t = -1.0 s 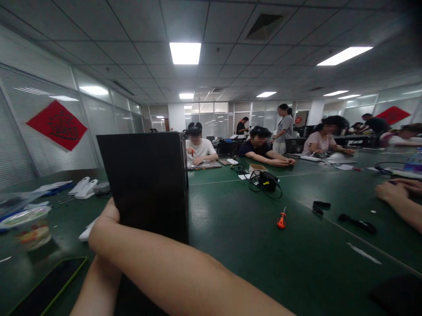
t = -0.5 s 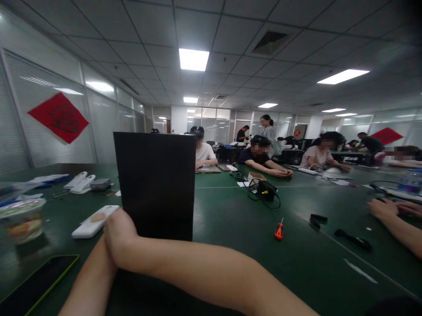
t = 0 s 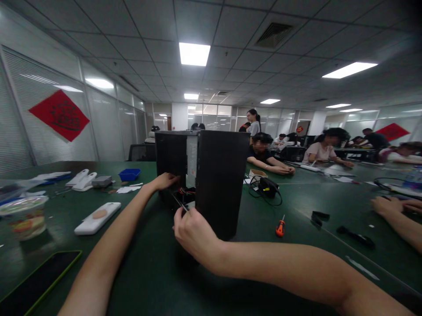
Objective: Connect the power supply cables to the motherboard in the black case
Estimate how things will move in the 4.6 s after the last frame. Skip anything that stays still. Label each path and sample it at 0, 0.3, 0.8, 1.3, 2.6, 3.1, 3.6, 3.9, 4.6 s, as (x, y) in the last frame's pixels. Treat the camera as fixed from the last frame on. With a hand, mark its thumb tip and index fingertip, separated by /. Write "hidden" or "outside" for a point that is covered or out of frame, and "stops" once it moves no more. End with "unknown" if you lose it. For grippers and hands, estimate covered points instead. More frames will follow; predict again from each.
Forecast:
black computer case: (203, 184) (207, 179) (208, 175) (206, 174) (220, 174) stops
multicolored power supply cable bundle: (187, 192) (209, 192) (217, 189) (217, 188) (225, 182) (225, 174) (224, 176) (226, 179) (220, 175)
left hand: (182, 176)/(177, 185) (189, 182)/(182, 189) (198, 200)/(189, 199) (201, 206)/(192, 203) (222, 198)/(222, 185) (213, 177)/(221, 165) (215, 181)/(232, 161) (216, 180)/(230, 153) (213, 179)/(227, 162)
right hand: (175, 227)/(177, 213) (207, 211)/(215, 212) (227, 198)/(238, 199) (232, 196)/(241, 198) (219, 178)/(221, 177) (226, 167)/(235, 174) (214, 179)/(218, 181) (216, 168)/(218, 177) (212, 176)/(211, 176)

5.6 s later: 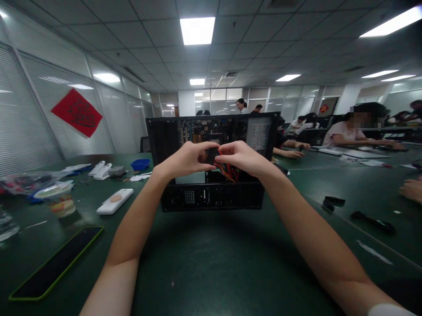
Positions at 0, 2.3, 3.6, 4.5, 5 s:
multicolored power supply cable bundle: (224, 167) (231, 160) (213, 165) (213, 168) (213, 174)
left hand: (214, 169)/(220, 148) (204, 254)/(209, 243) (205, 154)/(208, 150) (208, 163)/(210, 162) (207, 169)/(212, 170)
right hand: (214, 161)/(217, 164) (221, 153)/(214, 142) (218, 159)/(209, 146) (219, 162)/(216, 160) (220, 171)/(220, 169)

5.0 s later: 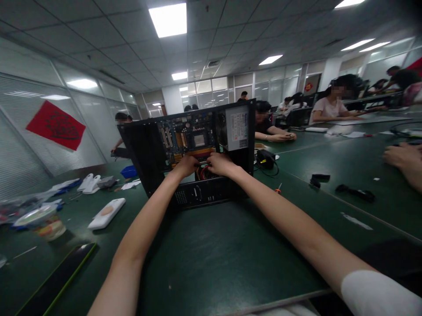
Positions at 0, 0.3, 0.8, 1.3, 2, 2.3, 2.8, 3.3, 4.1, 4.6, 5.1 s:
left hand: (197, 167)/(201, 167) (197, 166)/(201, 167) (196, 166)/(200, 167) (196, 165)/(198, 166) (197, 166)/(199, 167) (197, 165)/(199, 166) (197, 165)/(198, 166) (197, 166)/(199, 166) (197, 165)/(200, 167) (197, 164)/(200, 165) (196, 171)/(197, 176)

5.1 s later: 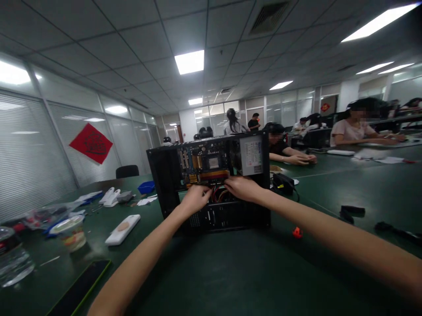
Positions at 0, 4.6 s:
black computer case: (212, 184) (200, 188)
multicolored power supply cable bundle: (219, 193) (185, 201)
left hand: (211, 191)/(211, 196) (190, 189)/(187, 191)
right hand: (226, 185)/(229, 186) (175, 252)/(184, 237)

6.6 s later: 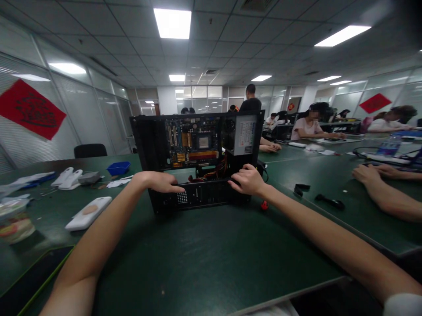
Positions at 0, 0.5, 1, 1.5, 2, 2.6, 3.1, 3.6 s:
multicolored power supply cable bundle: (216, 170) (213, 172) (206, 174) (217, 169) (219, 162) (226, 158) (228, 156) (223, 156)
left hand: (185, 191)/(175, 192) (190, 158)/(188, 158) (192, 164)/(192, 161) (203, 178)/(205, 159) (207, 177)/(211, 142) (206, 176)/(214, 170) (214, 155)/(210, 162) (211, 145)/(209, 150)
right hand: (228, 181)/(235, 181) (192, 180)/(195, 178) (197, 172)/(196, 174) (213, 166)/(214, 168) (215, 154)/(219, 157) (217, 144)/(220, 147) (215, 142)/(220, 150) (216, 138)/(219, 147)

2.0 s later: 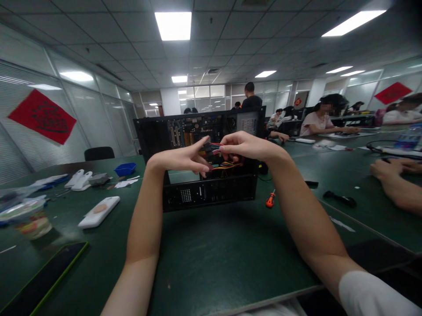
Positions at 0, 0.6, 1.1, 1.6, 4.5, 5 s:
multicolored power supply cable bundle: (221, 159) (228, 155) (229, 153) (225, 153) (206, 170) (205, 169)
left hand: (209, 174)/(212, 140) (208, 173)/(215, 168) (215, 152)/(211, 160) (212, 143)/(211, 148) (202, 167)/(203, 167) (201, 166)/(201, 166)
right hand: (216, 151)/(220, 154) (218, 142)/(221, 144) (215, 140)/(221, 147) (216, 135)/(220, 144) (213, 169)/(212, 168) (211, 166)/(207, 164)

